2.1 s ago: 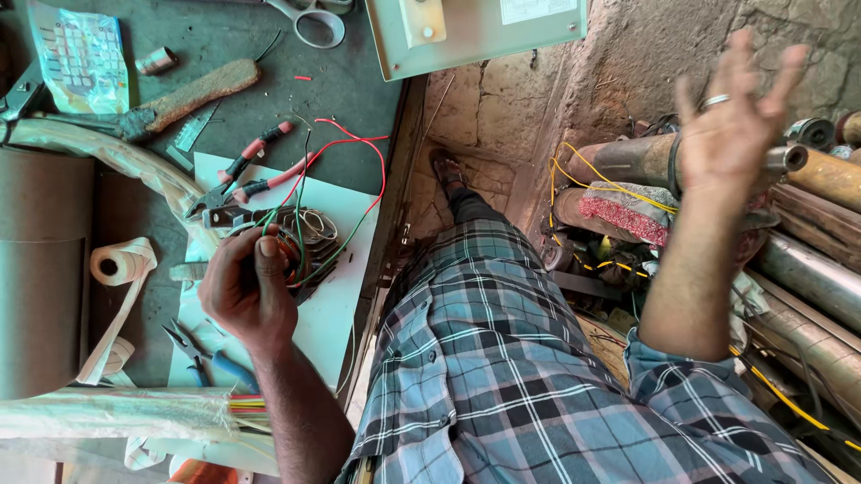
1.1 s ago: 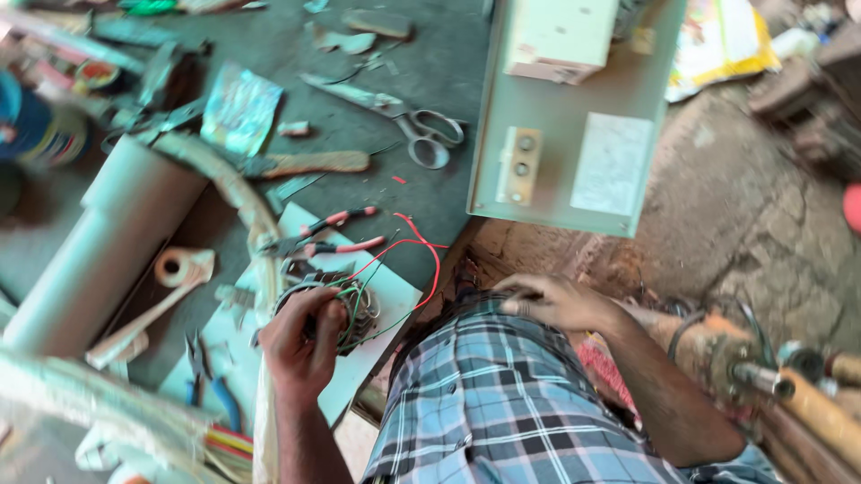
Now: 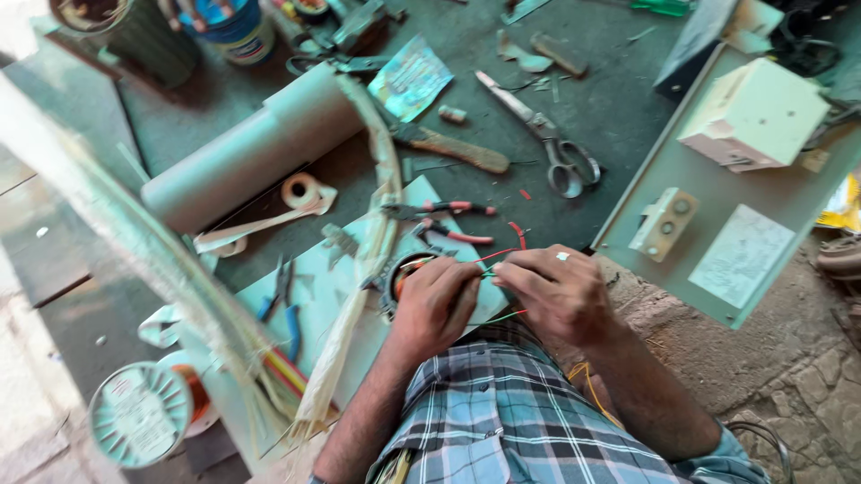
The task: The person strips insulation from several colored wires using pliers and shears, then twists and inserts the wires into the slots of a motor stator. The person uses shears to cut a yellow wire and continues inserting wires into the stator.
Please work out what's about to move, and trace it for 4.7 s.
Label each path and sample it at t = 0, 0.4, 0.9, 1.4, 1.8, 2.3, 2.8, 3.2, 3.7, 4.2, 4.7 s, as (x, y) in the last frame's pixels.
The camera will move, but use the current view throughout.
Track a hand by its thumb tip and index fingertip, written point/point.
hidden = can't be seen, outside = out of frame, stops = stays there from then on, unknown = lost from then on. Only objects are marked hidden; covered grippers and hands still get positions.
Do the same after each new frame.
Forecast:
green-sleeved lead wire: (487, 270) (489, 279) (488, 282) (493, 286) (488, 285) (499, 292) (497, 286) (501, 282) (496, 292) stops
left hand: (478, 285)/(478, 272) (484, 293)/(482, 283) (482, 291)/(480, 284) (487, 294)/(485, 283) (487, 291)/(483, 284) (489, 296)/(490, 281) (484, 302)/(486, 287) (488, 293)/(491, 272) (486, 297)/(492, 280) (490, 299)/(489, 283) (490, 303)/(488, 288)
right hand: (504, 286)/(499, 265) (516, 284)/(498, 275) (514, 291)/(499, 274) (526, 290)/(501, 279) (519, 291)/(495, 280) (521, 288)/(502, 281) (521, 280)/(507, 276) (506, 279)/(506, 269) (500, 299)/(504, 282) (506, 299)/(510, 284) (505, 303)/(503, 288)

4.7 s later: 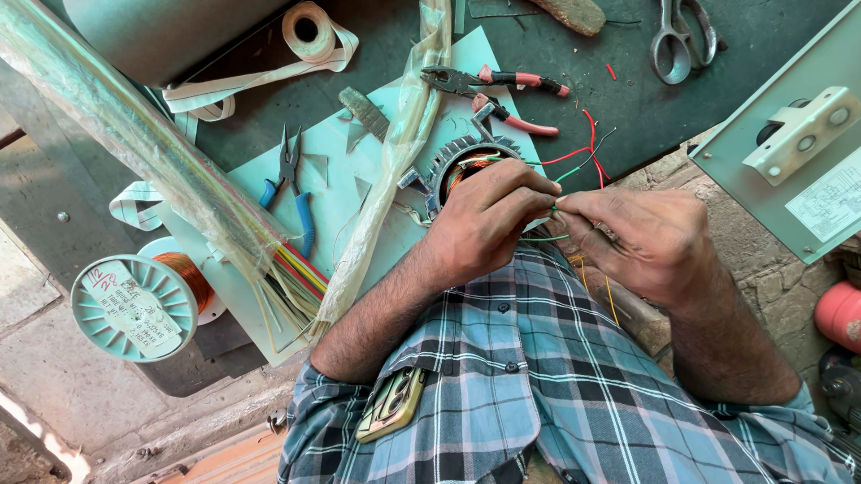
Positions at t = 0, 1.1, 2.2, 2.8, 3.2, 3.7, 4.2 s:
green-sleeved lead wire: (554, 208) hidden (598, 181) (580, 178) stops
left hand: (543, 217)/(548, 200) (526, 202)/(533, 190) (553, 192)/(565, 166) (553, 194)/(564, 167) (554, 194)/(564, 168) stops
right hand: (564, 220)/(567, 202) (672, 170)/(680, 169) (612, 177)/(617, 167) (590, 178)/(598, 163) (589, 178)/(598, 163) (586, 184)/(595, 169) (588, 182)/(604, 176)

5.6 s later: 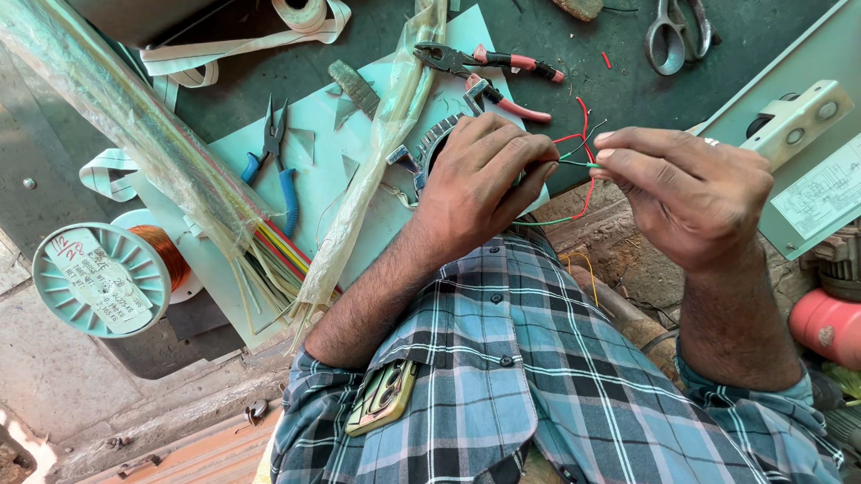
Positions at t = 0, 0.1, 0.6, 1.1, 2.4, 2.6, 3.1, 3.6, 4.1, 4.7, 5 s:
green-sleeved lead wire: (581, 164) (579, 165) (576, 165) (572, 167) (566, 160) (560, 163) (573, 160) (582, 163) (564, 163) (565, 168) (560, 168)
left hand: (551, 170)/(548, 152) (551, 172)/(547, 153) (549, 177)/(546, 154) (550, 177)/(547, 156) (542, 169)/(542, 153) stops
right hand: (599, 163)/(605, 152) (596, 167)/(602, 156) (587, 170)/(598, 157) (581, 166)/(590, 162) (581, 159)/(589, 153) (564, 163)/(578, 161) (588, 157)/(596, 151) (561, 178)/(585, 157) (572, 166)/(595, 158) (576, 169)/(591, 159) (561, 176)/(586, 168)

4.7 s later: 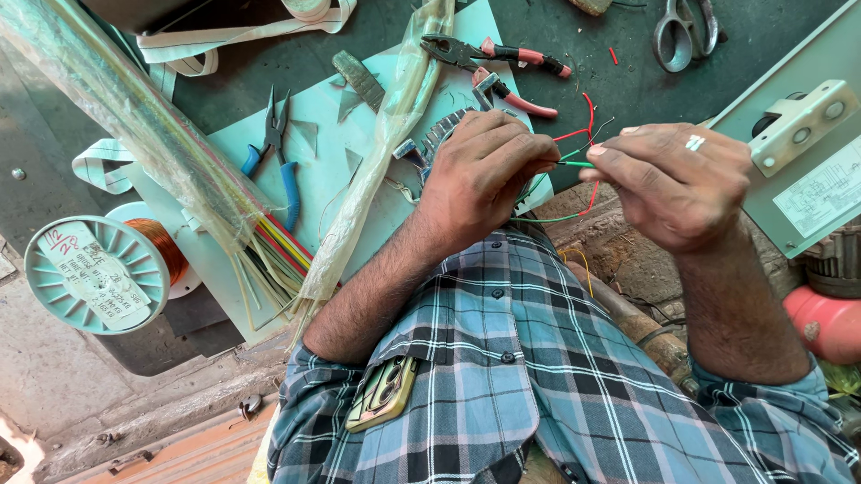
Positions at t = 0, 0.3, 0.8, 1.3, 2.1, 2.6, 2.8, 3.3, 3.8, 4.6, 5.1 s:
green-sleeved lead wire: (576, 164) (570, 165) (582, 162) (594, 177) (534, 154) (517, 174) (509, 176) hidden hidden (565, 173) (529, 171)
left hand: (546, 168)/(551, 153) (547, 168)/(550, 155) (545, 167)/(548, 155) (569, 190)/(591, 155) (544, 178)/(543, 165) (517, 189)/(529, 175) (502, 201)/(515, 173) (512, 190)/(537, 164) (532, 195)/(552, 175) (523, 175)/(541, 159) (519, 182)/(545, 149)
right hand: (587, 165)/(603, 155) (570, 173)/(595, 166) (577, 176)/(601, 152) (599, 181)/(616, 171) (547, 175)/(564, 163) (539, 200)/(554, 185) (530, 195)/(551, 195) (534, 212)/(560, 184) (557, 205)/(570, 190) (570, 191)/(600, 184) (569, 201)/(603, 194)

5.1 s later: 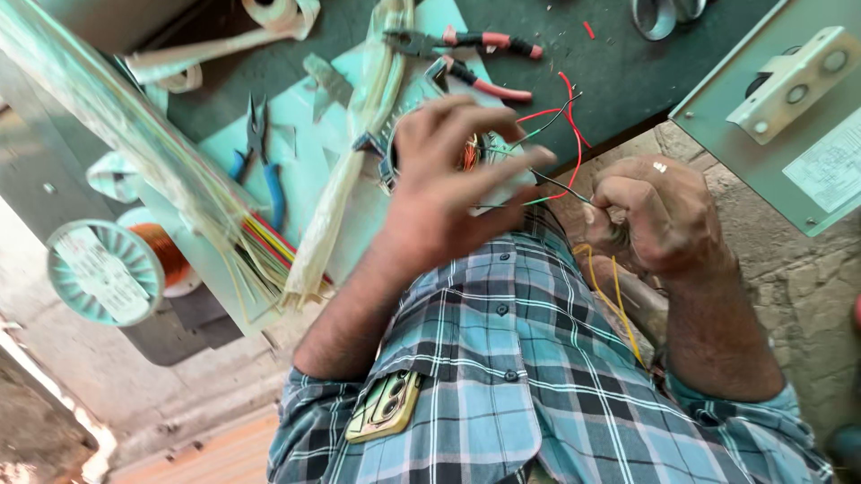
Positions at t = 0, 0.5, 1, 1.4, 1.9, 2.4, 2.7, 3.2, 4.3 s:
green-sleeved lead wire: (535, 175) (498, 173) (512, 164) (505, 161) (521, 122) (553, 157) (526, 170) (533, 173) (503, 161)
left hand: (520, 189)/(541, 157) (502, 202)/(519, 163) (488, 177)/(481, 144) (493, 172)/(492, 145) (505, 157)/(518, 136) (506, 180)/(510, 160) (539, 189)/(537, 162) (515, 179)/(522, 170) (485, 180)/(481, 163)
right hand: (580, 203)/(613, 196) (584, 223)/(617, 215) (618, 194)/(661, 154) (522, 172)/(515, 146) (546, 153)/(537, 144) (581, 172)/(581, 156) (561, 175)/(569, 165) (559, 175)/(570, 169) (544, 180)/(547, 139)

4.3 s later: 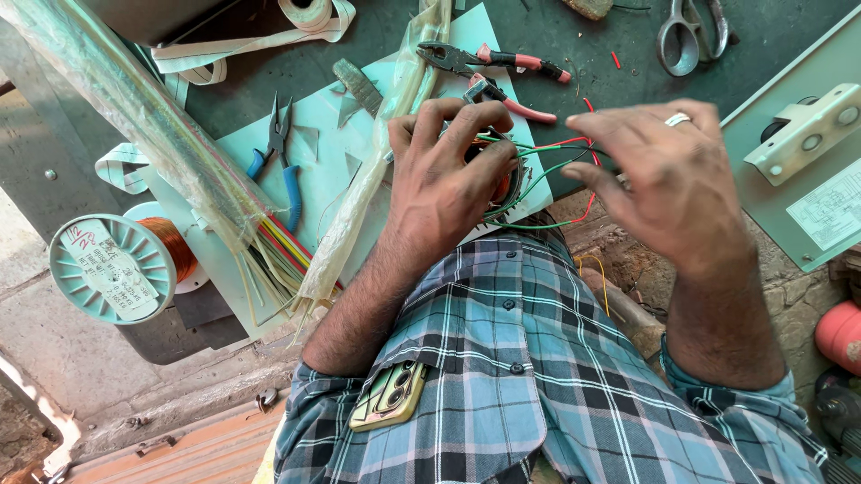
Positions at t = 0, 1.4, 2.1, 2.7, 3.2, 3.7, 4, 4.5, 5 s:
green-sleeved lead wire: (530, 151) (520, 142) (518, 148) (517, 163) (511, 157) (509, 156) (513, 161) (511, 155) (495, 113)
left hand: (510, 169)/(509, 150) (486, 182)/(502, 153) (477, 190)/(502, 155) (487, 177)/(497, 161) (477, 199)/(493, 160) (484, 182)/(498, 149) (480, 182)/(500, 154) (478, 180)/(487, 158) (337, 183)/(312, 160)
right hand: (568, 172)/(576, 131) (556, 159)/(545, 155) (562, 171)/(543, 164) (559, 161)/(535, 154) (548, 164)/(525, 151) (551, 163)/(520, 152) (547, 164)/(525, 153) (542, 153)/(530, 140) (599, 153)/(607, 145)

